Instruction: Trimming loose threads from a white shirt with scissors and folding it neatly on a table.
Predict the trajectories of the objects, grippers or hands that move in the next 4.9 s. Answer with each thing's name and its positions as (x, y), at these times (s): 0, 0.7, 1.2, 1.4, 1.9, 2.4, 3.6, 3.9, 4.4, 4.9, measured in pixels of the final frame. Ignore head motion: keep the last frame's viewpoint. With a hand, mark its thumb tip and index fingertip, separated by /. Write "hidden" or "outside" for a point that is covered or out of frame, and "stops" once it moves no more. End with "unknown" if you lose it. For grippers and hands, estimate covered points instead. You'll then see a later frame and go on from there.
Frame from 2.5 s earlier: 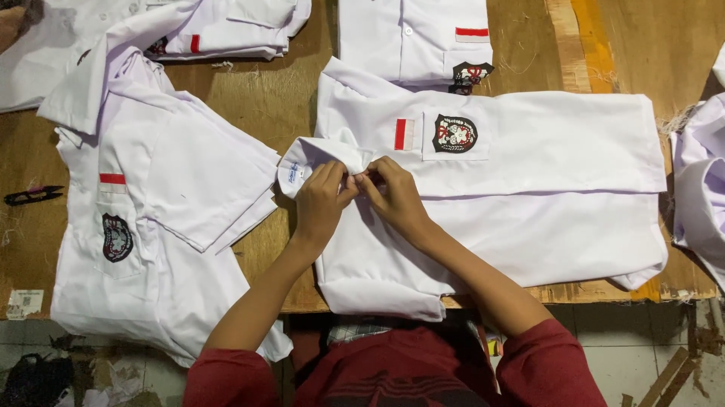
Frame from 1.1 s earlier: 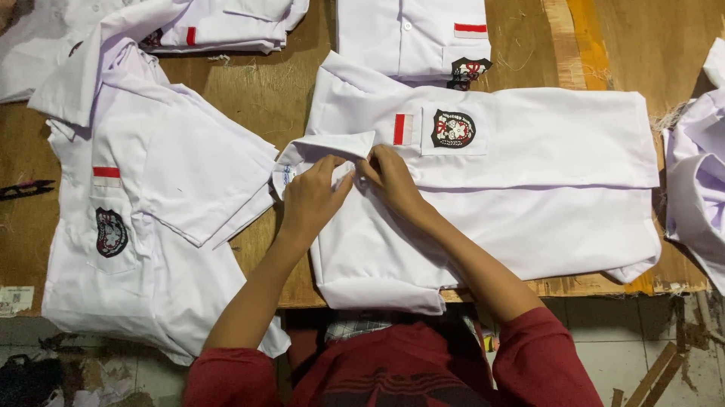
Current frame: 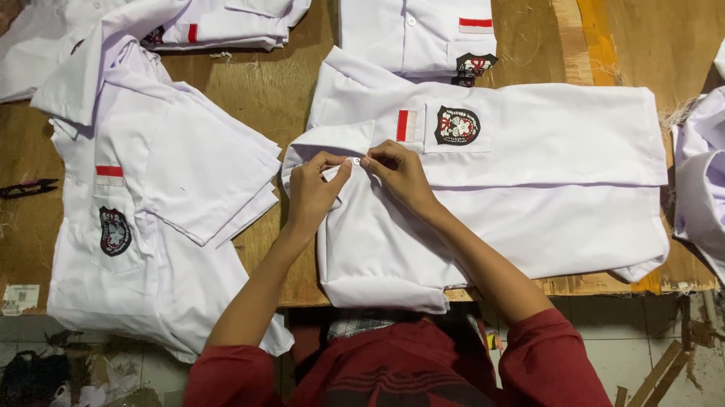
left hand: (350, 166)/(348, 164) (355, 169)/(360, 174) (362, 167)/(367, 166) (363, 168)/(368, 167) (341, 161)/(354, 161) (331, 163)/(339, 141) (320, 151)/(338, 151) (335, 167)/(349, 151) (367, 164)/(367, 153) (364, 164)/(363, 157)
right hand: (360, 162)/(363, 161) (361, 168)/(366, 164) (366, 161)/(368, 154) (365, 162)/(368, 155) (371, 157)/(372, 148) (377, 162)/(375, 157) (370, 161)/(372, 158) (368, 165)/(368, 159) (373, 166)/(376, 165) (373, 166)/(379, 172)

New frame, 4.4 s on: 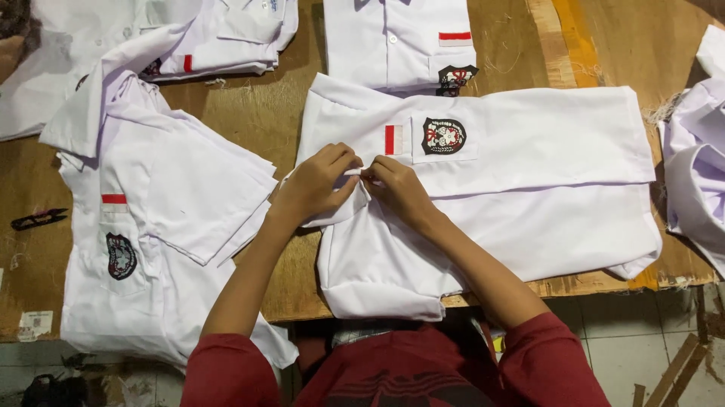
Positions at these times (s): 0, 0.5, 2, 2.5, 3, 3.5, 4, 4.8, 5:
left hand: (357, 178)/(357, 167) (355, 178)/(354, 171) (350, 178)/(346, 186) (361, 216)/(358, 227) (378, 175)/(370, 158) (391, 153)/(377, 152) (364, 151)/(367, 147) (354, 150)/(350, 149) (353, 150)/(348, 148)
right hand: (365, 178)/(368, 177) (365, 179)/(371, 184) (357, 184)/(356, 179) (364, 170)/(362, 172) (410, 136)/(404, 137) (396, 148)/(396, 149) (372, 145)/(378, 147) (362, 149)/(367, 151) (357, 151)/(365, 153)

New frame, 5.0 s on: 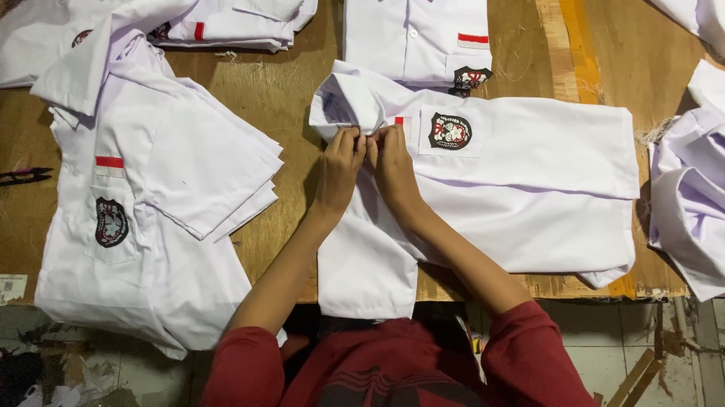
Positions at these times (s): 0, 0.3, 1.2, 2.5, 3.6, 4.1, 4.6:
left hand: (365, 138)/(360, 136) (364, 141)/(360, 143) (371, 143)/(366, 144) (355, 144)/(359, 145) (351, 146)/(359, 147) (355, 146)/(358, 148) (373, 150)/(360, 148)
right hand: (370, 139)/(377, 143) (366, 147)/(376, 148) (376, 147)/(382, 152) (368, 152)/(370, 158) (363, 152)/(368, 159) (368, 151)/(380, 159) (374, 157)/(372, 153)

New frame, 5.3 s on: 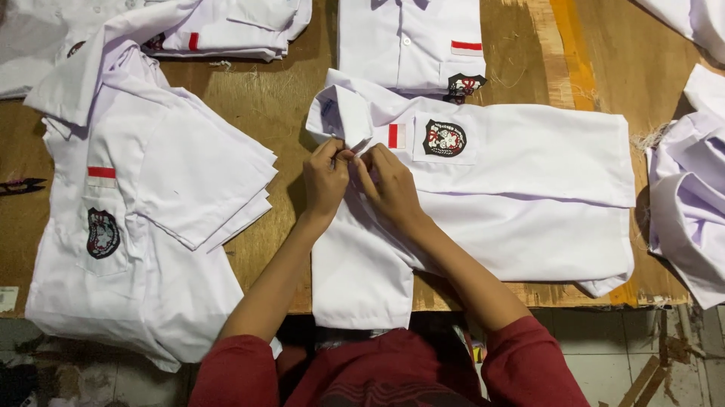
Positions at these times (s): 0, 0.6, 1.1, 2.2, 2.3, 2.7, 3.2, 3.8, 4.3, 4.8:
left hand: (350, 147)/(347, 160) (352, 149)/(349, 162) (355, 147)/(341, 131) (354, 153)/(347, 161) (354, 154)/(347, 163) (336, 150)/(354, 157) (365, 167)/(356, 156) (361, 172)/(344, 146) (338, 155)/(341, 132) (347, 146)/(342, 141)
right hand: (354, 160)/(364, 171) (360, 162)/(360, 158) (369, 150)/(369, 143) (365, 166)/(362, 151) (365, 168)/(360, 153) (367, 164)/(368, 158) (372, 161)/(375, 156) (371, 162)/(366, 147) (379, 155)/(361, 139) (367, 165)/(351, 148)

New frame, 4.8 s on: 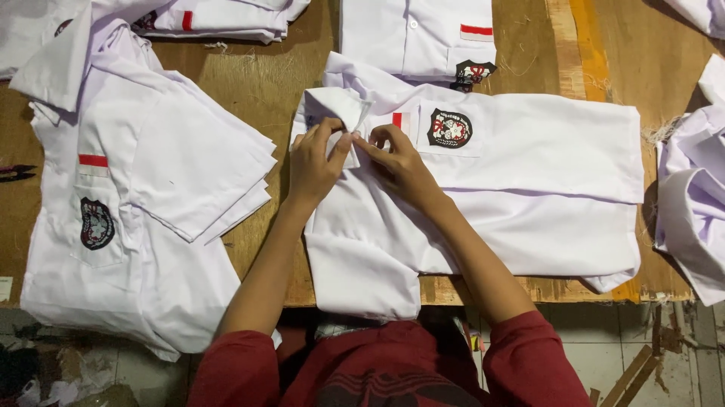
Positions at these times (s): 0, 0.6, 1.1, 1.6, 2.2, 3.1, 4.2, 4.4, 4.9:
white short-sleeved shirt with badge: (472, 190) (473, 191) (470, 197) (475, 199) (439, 238) (432, 200) (414, 217) (425, 231) (405, 246)
left hand: (349, 136)/(344, 130) (371, 159)/(361, 149) (382, 188)/(374, 178) (345, 200)/(344, 195) (341, 111)/(340, 93) (371, 202)/(368, 193) (317, 191)/(291, 151) (308, 227)/(272, 184) (371, 231)/(374, 208)
right hand: (369, 156)/(354, 138) (372, 145)/(392, 118) (338, 129)/(324, 112) (379, 91)/(410, 85) (561, 175)/(584, 161) (520, 179)/(533, 171) (531, 162)/(537, 150) (537, 220)/(589, 172) (596, 199)/(567, 187)

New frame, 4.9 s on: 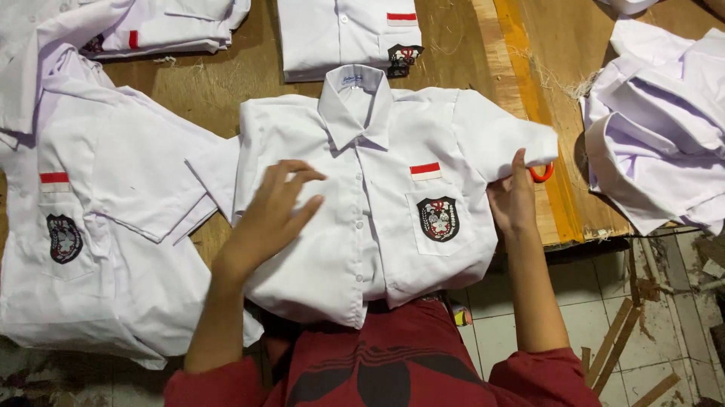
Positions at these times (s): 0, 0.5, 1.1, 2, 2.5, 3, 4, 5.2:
white short-sleeved shirt with badge: (368, 220) (369, 220) (368, 215) (373, 211) (371, 209) (370, 208) (369, 205) (369, 202)
left hand: (322, 199)/(323, 179) (447, 164)/(461, 140) (460, 148)/(471, 116) (234, 152)/(220, 139) (169, 150)/(167, 138) (338, 73)/(335, 94) (335, 74)/(328, 100) (356, 75)/(350, 74)
right hand: (525, 149)/(502, 144) (537, 156)/(547, 150) (490, 144)/(497, 121) (351, 153)/(336, 133) (359, 150)/(340, 134) (399, 61)/(394, 76) (391, 72)/(387, 82) (364, 83)/(369, 74)

